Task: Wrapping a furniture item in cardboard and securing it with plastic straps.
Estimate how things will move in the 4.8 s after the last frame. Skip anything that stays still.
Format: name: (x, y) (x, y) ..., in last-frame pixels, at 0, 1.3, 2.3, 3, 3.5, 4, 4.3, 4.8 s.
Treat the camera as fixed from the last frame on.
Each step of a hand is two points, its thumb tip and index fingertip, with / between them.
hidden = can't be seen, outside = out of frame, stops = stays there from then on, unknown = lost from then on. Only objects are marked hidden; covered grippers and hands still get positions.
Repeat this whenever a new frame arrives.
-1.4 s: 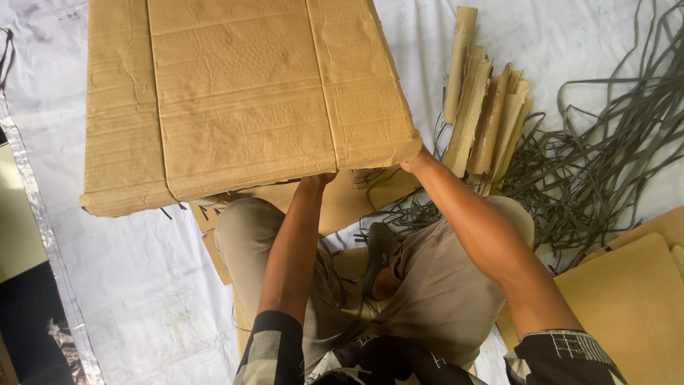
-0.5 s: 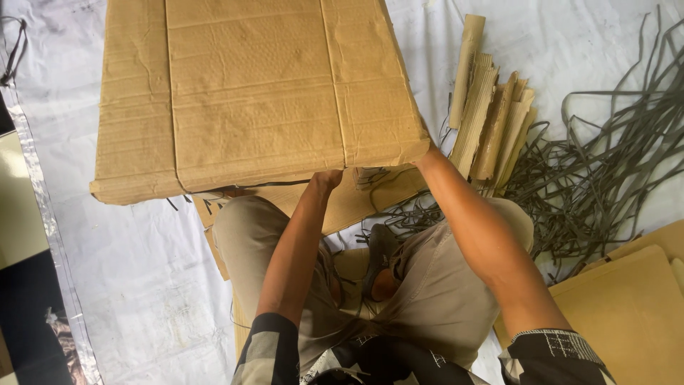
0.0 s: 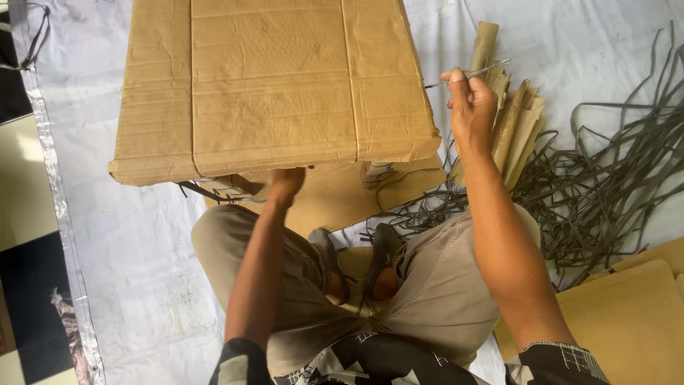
wide gray plastic strap: (208, 195) (154, 114) (253, 95) (258, 97) (248, 102) stops
left hand: (302, 163)/(309, 165) (288, 90)/(294, 74) (455, 53)/(466, 48) (435, 29)/(456, 45) (420, 93)/(426, 80) (429, 84)/(424, 79) (428, 78)/(423, 74) (440, 95)/(453, 83)
right hand: (455, 73)/(446, 78) (397, 83)/(399, 81) (435, 91)/(438, 85) (434, 96)/(429, 89) (445, 79)/(444, 81) (437, 81)/(436, 78) (437, 90)/(439, 89) (447, 84)/(434, 93)

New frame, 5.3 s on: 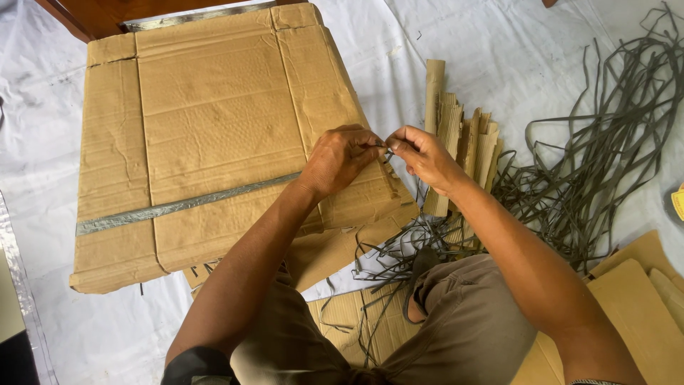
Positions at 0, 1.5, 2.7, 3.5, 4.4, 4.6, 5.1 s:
right hand: (391, 145)/(387, 149) (391, 149)/(381, 167) (381, 140)/(380, 156) (381, 141)/(381, 158) (387, 167)/(381, 162) (385, 168)/(380, 160) (388, 171)/(387, 164)

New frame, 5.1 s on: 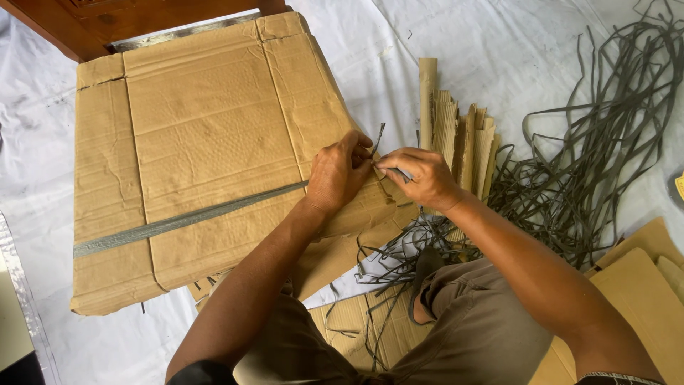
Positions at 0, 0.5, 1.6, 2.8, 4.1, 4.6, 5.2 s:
left hand: (368, 160)/(365, 145) (370, 163)/(367, 135) (365, 165)/(353, 131) (375, 171)/(367, 167) (372, 168)/(362, 165) (370, 175)/(361, 165) (383, 176)/(381, 162)
right hand: (383, 173)/(381, 166) (387, 170)/(379, 168) (374, 169)/(372, 158) (380, 157)/(376, 167) (382, 173)/(381, 169) (381, 166)/(372, 160) (386, 177)/(386, 173)

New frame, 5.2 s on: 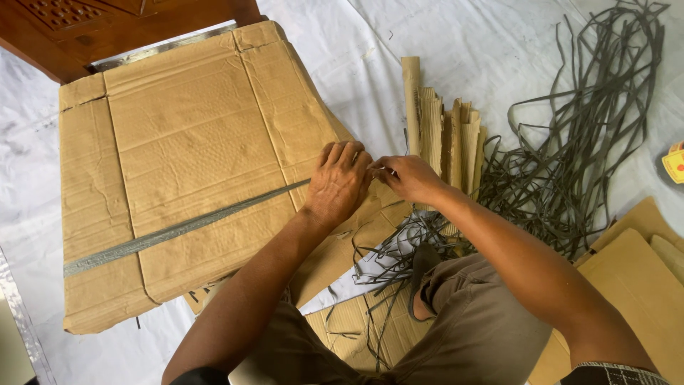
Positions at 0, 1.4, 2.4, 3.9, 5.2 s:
wide gray plastic strap: (189, 225) (216, 206) stops
thin dark gray plastic strap: hidden (471, 221) (446, 237) (493, 204) (442, 214)
left hand: (369, 173)/(366, 160) (422, 231)/(422, 224) (432, 245)/(431, 237) (452, 193)/(447, 202) (423, 216)/(413, 215)
right hand: (374, 174)/(374, 170) (515, 229)/(515, 232) (468, 253)/(461, 246) (538, 217)/(541, 217) (463, 218)/(464, 213)

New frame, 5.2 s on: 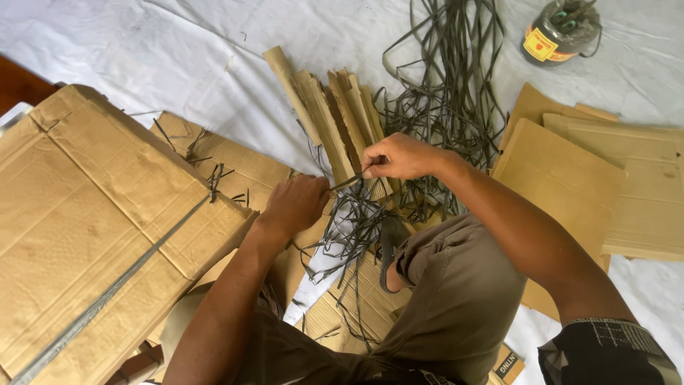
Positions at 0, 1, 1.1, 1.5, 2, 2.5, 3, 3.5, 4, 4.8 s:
thin dark gray plastic strap: (347, 182) (250, 286) (243, 300) (196, 332) (141, 355) (85, 380) outside (193, 292) (214, 270) (185, 314)
left hand: (329, 192)/(322, 195) (244, 283)/(246, 272) (233, 291)/(230, 276) (183, 331)/(177, 318) outside (98, 359)/(97, 349) outside/(62, 380) outside (181, 335)/(188, 316) (256, 254)/(255, 250)
right hand: (366, 178)/(368, 172) (260, 270)/(265, 258) (253, 285)/(256, 275) (200, 322)/(201, 316) (146, 328)/(161, 331) (116, 363)/(130, 360) (147, 341)/(153, 335) (202, 296)/(208, 284) (241, 268)/(251, 257) (279, 249)/(277, 242)

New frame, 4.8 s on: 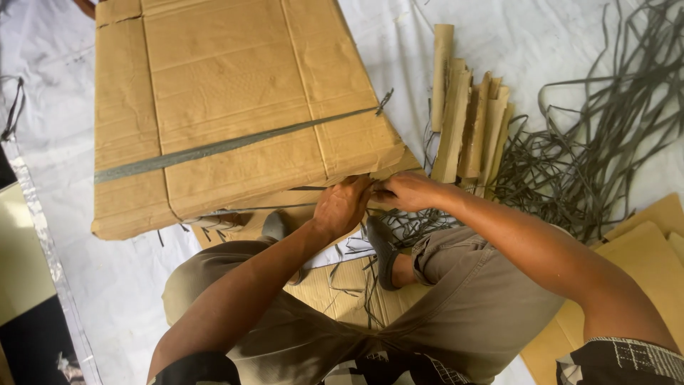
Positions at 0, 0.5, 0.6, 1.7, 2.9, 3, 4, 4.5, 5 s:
thin dark gray plastic strap: (283, 205) (280, 203) (272, 201) (322, 196) (264, 222) (264, 222) (166, 258) (357, 73) (375, 79)
left hand: (373, 191)/(371, 188) (360, 198)/(353, 196) (338, 204)/(338, 198) (326, 191)/(325, 187) (313, 213)/(314, 206) (318, 203)/(318, 197) (243, 238)/(247, 228) (152, 252)/(149, 250) (60, 175)/(56, 160)
right hand: (380, 200)/(376, 195) (379, 202)/(387, 195) (383, 194)/(389, 191) (390, 175)/(387, 168) (377, 136)/(375, 134) (378, 132)/(375, 131) (383, 80)/(376, 54) (356, 83)/(359, 74) (374, 80)/(376, 76)

